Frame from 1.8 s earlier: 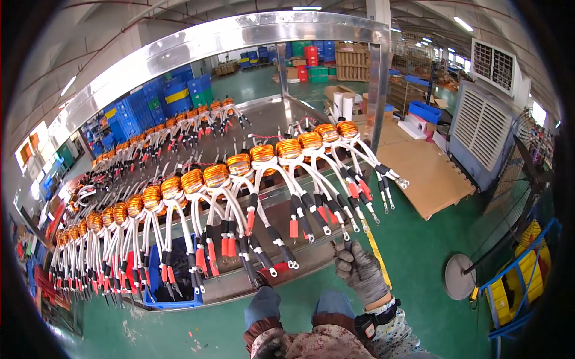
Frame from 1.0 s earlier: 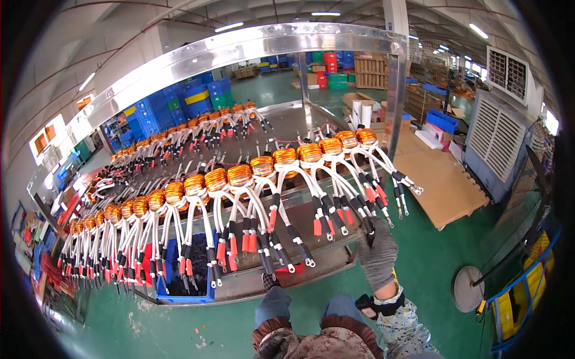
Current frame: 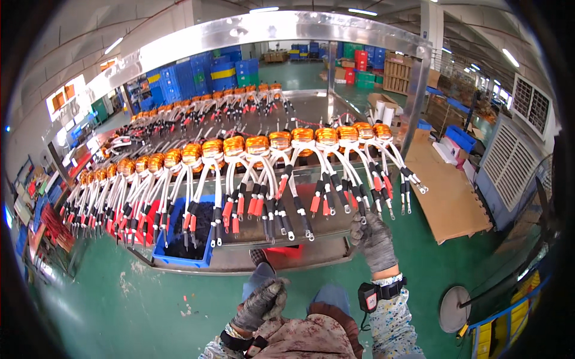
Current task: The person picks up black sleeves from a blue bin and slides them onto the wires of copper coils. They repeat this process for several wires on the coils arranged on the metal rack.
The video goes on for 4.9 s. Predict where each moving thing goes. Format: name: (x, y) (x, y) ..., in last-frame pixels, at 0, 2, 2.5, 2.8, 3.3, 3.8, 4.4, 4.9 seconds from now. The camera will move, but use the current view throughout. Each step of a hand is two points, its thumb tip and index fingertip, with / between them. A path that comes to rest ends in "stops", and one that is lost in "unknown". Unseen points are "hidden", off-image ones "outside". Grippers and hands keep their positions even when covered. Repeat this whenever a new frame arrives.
black sleeve: hidden (378, 210) (374, 197) (369, 196) (366, 213) (366, 196) (365, 210) (366, 205)
left hand: (276, 286)/(289, 283) (294, 291)/(303, 295) (290, 295)/(298, 298) (291, 297)/(299, 300) (291, 297)/(297, 299) (291, 298)/(298, 299) (281, 289)/(295, 296) (276, 277)/(287, 275)
right hand: (369, 213)/(357, 218) (374, 209)/(376, 206) (367, 210)/(370, 207) (367, 209)/(370, 207) (369, 213)/(361, 216) (369, 204)/(362, 212) (372, 210)/(362, 217) (283, 298)/(283, 286)

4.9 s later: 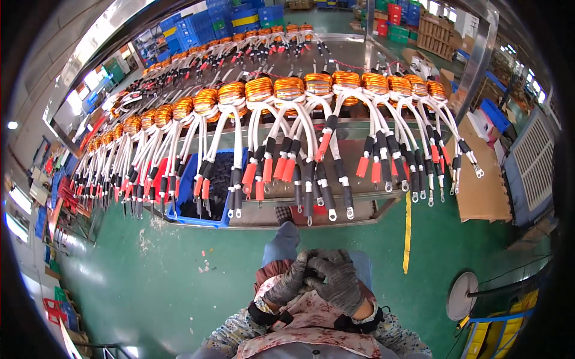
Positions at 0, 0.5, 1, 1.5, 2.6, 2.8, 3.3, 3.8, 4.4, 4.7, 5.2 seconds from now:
black sleeve: hidden (423, 217) (429, 209) (438, 190) (426, 183) (423, 183) (426, 172) hidden hidden hidden hidden
black sleeve: hidden hidden hidden hidden hidden hidden hidden hidden hidden (434, 210) (432, 186)
left hand: (306, 251)/(317, 248) (310, 262)/(323, 263) (305, 262)/(319, 266) (305, 265)/(316, 266) (309, 268)/(321, 272) (318, 272)/(326, 276) (311, 273)/(321, 275) (306, 254)/(329, 259) (305, 259)/(325, 263) (312, 257)/(327, 263) (306, 267)/(315, 262)
right hand: (311, 276)/(313, 263) (424, 219)/(412, 221) (436, 207)/(424, 207) (429, 193)/(435, 186) (423, 193)/(413, 195) (410, 197)/(420, 190) (429, 183)/(414, 180) (361, 248)/(360, 242) (380, 237)/(369, 239) (431, 213)/(426, 209) (433, 188)/(435, 187)

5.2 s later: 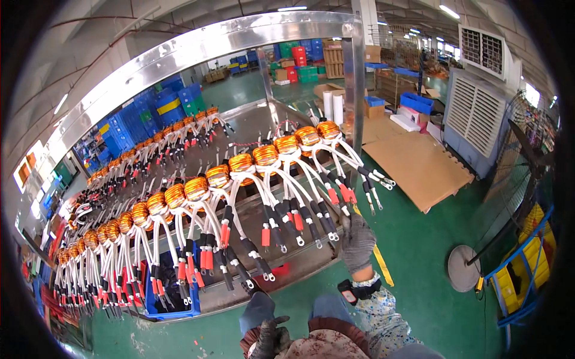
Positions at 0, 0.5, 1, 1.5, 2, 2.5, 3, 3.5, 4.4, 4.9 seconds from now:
black sleeve: (347, 218) (348, 209) (345, 214) (335, 213) hidden hidden hidden hidden hidden hidden
black sleeve: hidden hidden hidden hidden hidden hidden hidden (375, 215) (379, 203) (381, 196)
left hand: (267, 327)/(277, 320) (269, 327)/(283, 324) (272, 329)/(284, 326) (273, 325)/(284, 315) (261, 320)/(285, 315) (268, 327)/(284, 324) (282, 328)/(293, 325) (235, 323)/(244, 323) (182, 301)/(177, 299) (241, 299)/(236, 299)
right hand: (348, 220)/(352, 217) (347, 218)/(346, 219) (354, 212)/(343, 222) (340, 223)/(331, 213) (306, 296)/(303, 293) (284, 346)/(276, 336) (345, 265)/(342, 265) (379, 215)/(370, 217) (383, 201)/(382, 206) (382, 199)/(379, 206)

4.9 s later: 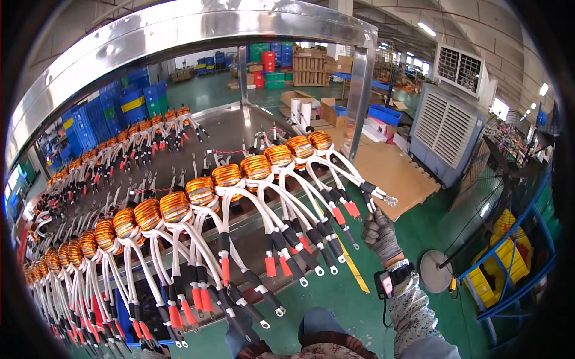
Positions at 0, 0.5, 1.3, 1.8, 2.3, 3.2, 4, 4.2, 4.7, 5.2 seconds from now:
black sleeve: (372, 210) (364, 207) (361, 222) (364, 216) (365, 221) (365, 221) hidden hidden hidden hidden
black sleeve: hidden hidden hidden hidden hidden (381, 243) (369, 235) (366, 236) (367, 235) (370, 212)
bunch of black sleeves: hidden hidden (257, 350) (272, 356) (281, 353) (278, 357) stops
left hand: (226, 324)/(219, 323) (143, 321)/(154, 316) (260, 347)/(260, 339) (265, 351)/(274, 347) (279, 345)/(287, 350) (275, 349)/(281, 350) (271, 350)/(276, 357) stops
right hand: (372, 213)/(368, 219) (362, 209)/(356, 217) (364, 214)/(356, 222) (367, 215)/(362, 225) (299, 346)/(302, 337) (382, 239)/(374, 241) (368, 231)/(359, 233) (365, 231)/(356, 233) (367, 230)/(360, 229) (365, 213)/(359, 210)

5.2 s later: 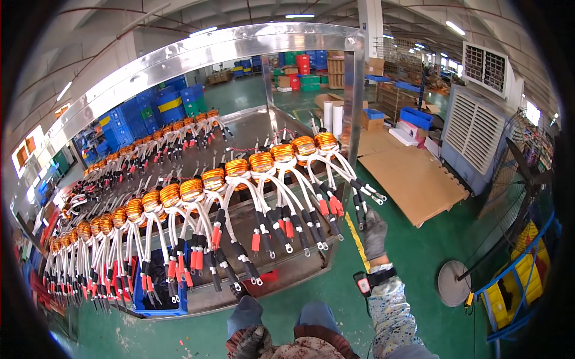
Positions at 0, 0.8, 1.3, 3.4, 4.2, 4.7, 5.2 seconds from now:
black sleeve: hidden hidden hidden (379, 201) (354, 201) stops
left hand: (256, 331)/(259, 342) (262, 333)/(266, 343) (265, 328)/(275, 331) (262, 335)/(264, 333) (261, 339)/(265, 336) (260, 340)/(262, 335) (266, 332)/(270, 324)
right hand: (367, 212)/(362, 209) (372, 211)/(366, 216) (311, 295)/(314, 293) (386, 195)/(379, 201) (353, 207)/(360, 204) (361, 197)/(356, 208) (282, 325)/(284, 318)

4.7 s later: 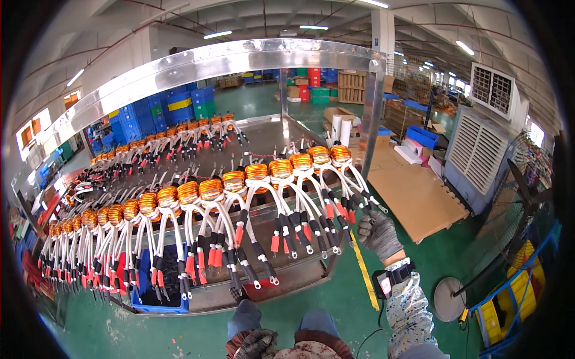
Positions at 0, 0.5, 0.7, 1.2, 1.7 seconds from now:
black sleeve: hidden hidden (278, 316) (379, 262) (386, 216)
left hand: (268, 340)/(270, 336) (272, 333)/(276, 326) (270, 331)/(274, 319) (158, 284)/(163, 273) (159, 310)/(164, 310)
right hand: (373, 208)/(368, 218) (290, 327)/(292, 320) (289, 320)/(289, 312) (385, 261)/(376, 264) (389, 219)/(390, 215)

